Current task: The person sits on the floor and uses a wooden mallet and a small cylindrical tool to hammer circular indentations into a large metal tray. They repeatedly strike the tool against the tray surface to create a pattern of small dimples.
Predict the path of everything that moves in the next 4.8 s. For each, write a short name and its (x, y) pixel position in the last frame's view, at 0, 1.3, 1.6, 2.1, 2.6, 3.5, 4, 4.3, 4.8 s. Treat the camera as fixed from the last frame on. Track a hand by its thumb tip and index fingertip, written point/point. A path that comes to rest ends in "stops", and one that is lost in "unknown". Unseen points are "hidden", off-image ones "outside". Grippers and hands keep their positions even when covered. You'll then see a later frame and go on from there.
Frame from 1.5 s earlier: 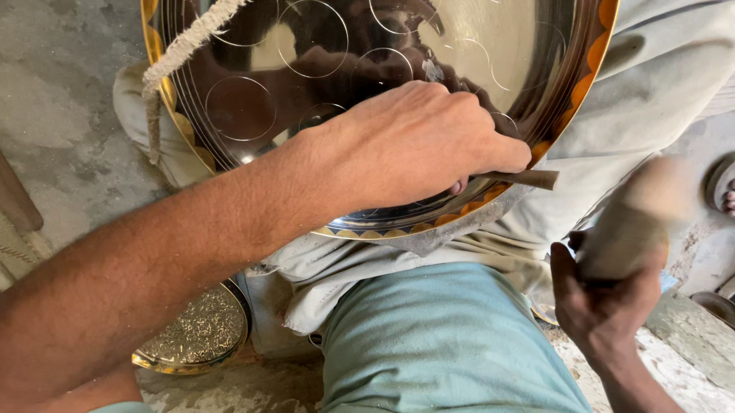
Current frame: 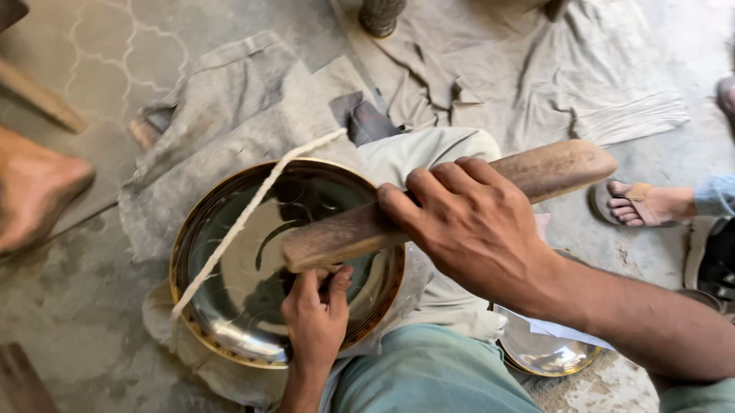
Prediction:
wooden bar mallet: (448, 206) (488, 271) (481, 281) (479, 281) (475, 265) (404, 202) (441, 210) (477, 251) (479, 276)
small cylindrical metal chisel: (323, 275) (383, 263) (390, 274) (381, 268) (358, 263) (312, 273) (331, 262) (352, 259) (372, 254)
left hand: (347, 270)/(333, 273) (374, 277)/(384, 256) (373, 278)/(396, 266) (361, 273)/(386, 263) (352, 271)/(364, 250) (338, 270)/(321, 269) (354, 268)/(335, 246) (355, 271)/(369, 248) (371, 270)/(379, 244)
right hand: (420, 218)/(393, 188) (493, 297)/(501, 262) (485, 297)/(496, 264) (482, 298)/(481, 261) (482, 278)/(468, 243) (427, 215)/(404, 173) (448, 217)/(426, 182) (487, 267)/(470, 230) (483, 298)/(491, 263)

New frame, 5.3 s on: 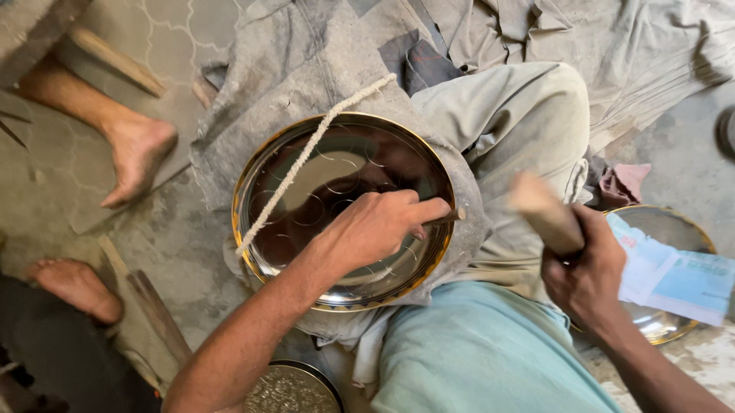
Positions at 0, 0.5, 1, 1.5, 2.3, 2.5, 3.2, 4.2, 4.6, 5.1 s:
wooden bar mallet: (557, 226) (540, 189) (502, 141) (425, 155) (537, 206) (530, 227) (525, 202) (381, 138) (425, 147) (515, 183)
small cylindrical metal chisel: (439, 218) (391, 206) (359, 212) (365, 222) (428, 207) (428, 212) (428, 203) (346, 224) (361, 215) (403, 203)
left hand: (418, 226)/(447, 209) (399, 217)/(399, 195) (383, 213)/(360, 212) (386, 217)/(367, 219) (415, 221)/(424, 198) (416, 219)/(429, 202) (410, 214)/(422, 195) (367, 217)/(355, 225) (381, 212)/(364, 212) (399, 209)/(410, 187)
right hand: (554, 239)/(570, 204) (553, 195)/(530, 166) (514, 149)/(499, 118) (462, 150)/(410, 124) (542, 220)/(538, 191) (544, 242)/(543, 215) (537, 228)/(537, 189) (436, 148)/(378, 112) (459, 137)/(409, 119) (546, 194)/(525, 169)

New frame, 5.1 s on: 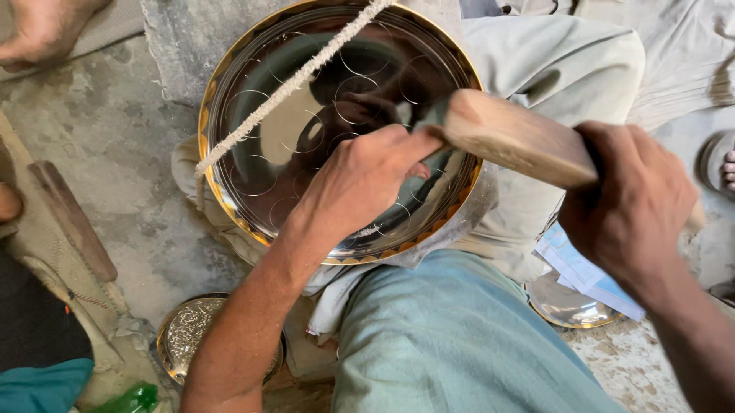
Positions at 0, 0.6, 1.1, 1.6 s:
wooden bar mallet: (563, 158) (635, 174) (554, 102) (501, 56)
small cylindrical metal chisel: (426, 150) (443, 144) (404, 134) (369, 136)
left hand: (419, 157)/(442, 133) (428, 162)/(437, 133) (405, 150)/(408, 116) (389, 155)/(367, 133)
right hand: (590, 179)/(586, 145) (561, 212)/(607, 172) (601, 117)/(582, 78) (549, 83)/(522, 31)

